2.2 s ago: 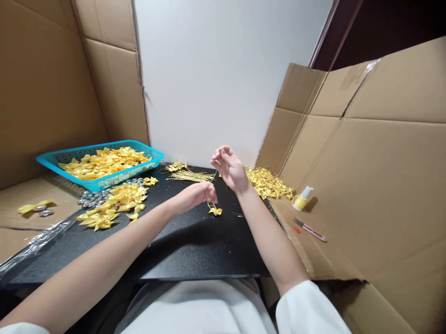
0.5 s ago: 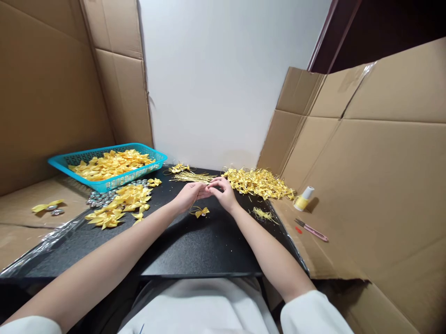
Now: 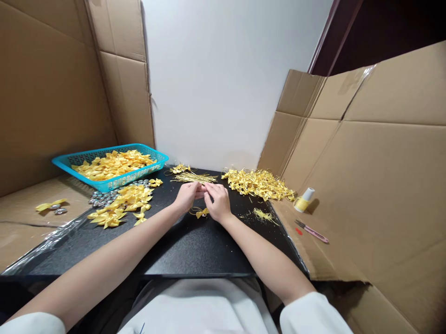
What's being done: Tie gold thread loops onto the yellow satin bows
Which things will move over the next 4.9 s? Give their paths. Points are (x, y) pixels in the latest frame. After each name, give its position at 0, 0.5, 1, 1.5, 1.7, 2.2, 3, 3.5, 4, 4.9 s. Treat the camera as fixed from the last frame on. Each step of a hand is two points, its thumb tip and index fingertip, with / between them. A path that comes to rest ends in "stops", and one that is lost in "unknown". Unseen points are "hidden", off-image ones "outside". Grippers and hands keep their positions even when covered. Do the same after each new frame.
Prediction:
yellow satin bow: (202, 213) (203, 213) (203, 213) (203, 212) (211, 208) (217, 203) (208, 205) stops
gold thread: (197, 208) (195, 208) (197, 208) (206, 201) (213, 195) (217, 193) stops
left hand: (202, 185)/(202, 189) (202, 192)/(196, 193) (204, 196)/(204, 197) (211, 195)/(214, 201) (207, 197)/(216, 196) (207, 197)/(213, 198) (205, 198)/(204, 200) (212, 199)/(210, 200) (211, 196)/(210, 197) (215, 197)/(215, 198)
right hand: (205, 194)/(200, 184) (207, 190)/(205, 189) (203, 197)/(205, 194) (212, 187)/(213, 186) (220, 181)/(222, 180) stops

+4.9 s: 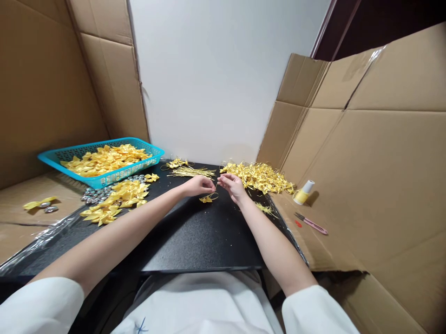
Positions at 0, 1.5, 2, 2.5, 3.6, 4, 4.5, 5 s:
right hand: (220, 177)/(222, 176) (221, 177)/(224, 177) (227, 176)/(231, 176) (233, 175)/(237, 175) (232, 171)/(235, 171) (235, 171)/(236, 171) (237, 172)/(239, 172) (217, 191)/(217, 189)

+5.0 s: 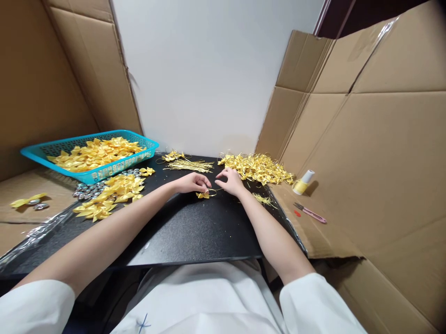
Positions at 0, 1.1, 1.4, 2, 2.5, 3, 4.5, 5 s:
yellow satin bow: (203, 195) (202, 198) (201, 198) (203, 198) (202, 196) (198, 196) (192, 204) (192, 204)
gold thread: (213, 191) (209, 193) (208, 193) (208, 194) (204, 195) (205, 198) (201, 201) (198, 198)
left hand: (210, 192)/(210, 188) (207, 195)/(208, 192) (206, 196)/(207, 192) (205, 198)/(201, 198) (199, 197)/(201, 196) (204, 202)/(203, 198) (196, 200)/(194, 200) (188, 200)/(189, 201)
right hand: (215, 184)/(215, 182) (211, 189)/(214, 194) (212, 189)/(215, 193) (211, 190)/(215, 194) (209, 197)/(209, 200) (208, 195)/(210, 200) (193, 196)/(198, 199) (195, 196)/(201, 199)

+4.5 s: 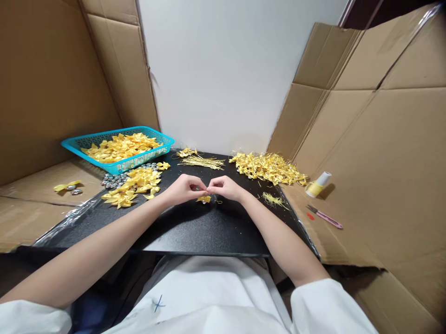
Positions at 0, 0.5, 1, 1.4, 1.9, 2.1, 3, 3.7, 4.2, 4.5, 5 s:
gold thread: (213, 196) (210, 193) (209, 192) (210, 191) (212, 187) (212, 187) (214, 187) (211, 192) (210, 193) (212, 194) (214, 196)
right hand: (206, 191)/(210, 194) (208, 191)/(212, 195) (208, 191)/(212, 195) (209, 188)/(213, 192) (211, 182)/(215, 187) (213, 181)/(216, 186) (216, 178)/(217, 183) (210, 192)/(211, 194) (210, 192)/(212, 194) (211, 190)/(212, 193) (213, 188)/(214, 191)

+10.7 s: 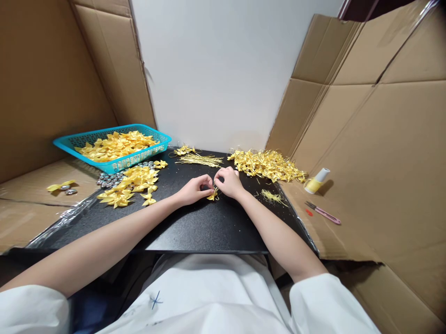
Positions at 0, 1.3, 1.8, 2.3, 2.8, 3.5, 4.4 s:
pink thread snips: (323, 212) (323, 212) (323, 212) (324, 213) (297, 190) (236, 188) (230, 194)
left hand: (215, 191)/(212, 189) (214, 192)/(210, 191) (214, 191)/(209, 190) (214, 193)/(212, 195) (215, 198)/(214, 198) (216, 201)/(216, 196) (215, 196)/(217, 196)
right hand: (215, 179)/(215, 183) (218, 176)/(218, 179) (227, 176)/(227, 176) (328, 216)/(331, 218) (311, 193)/(304, 191) (238, 186)/(236, 196) (230, 197)/(232, 197)

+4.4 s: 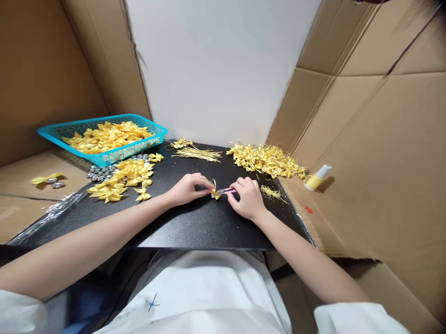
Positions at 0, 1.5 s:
pink thread snips: (228, 190) (218, 185)
right hand: (228, 193)/(231, 193) (213, 189)/(220, 189)

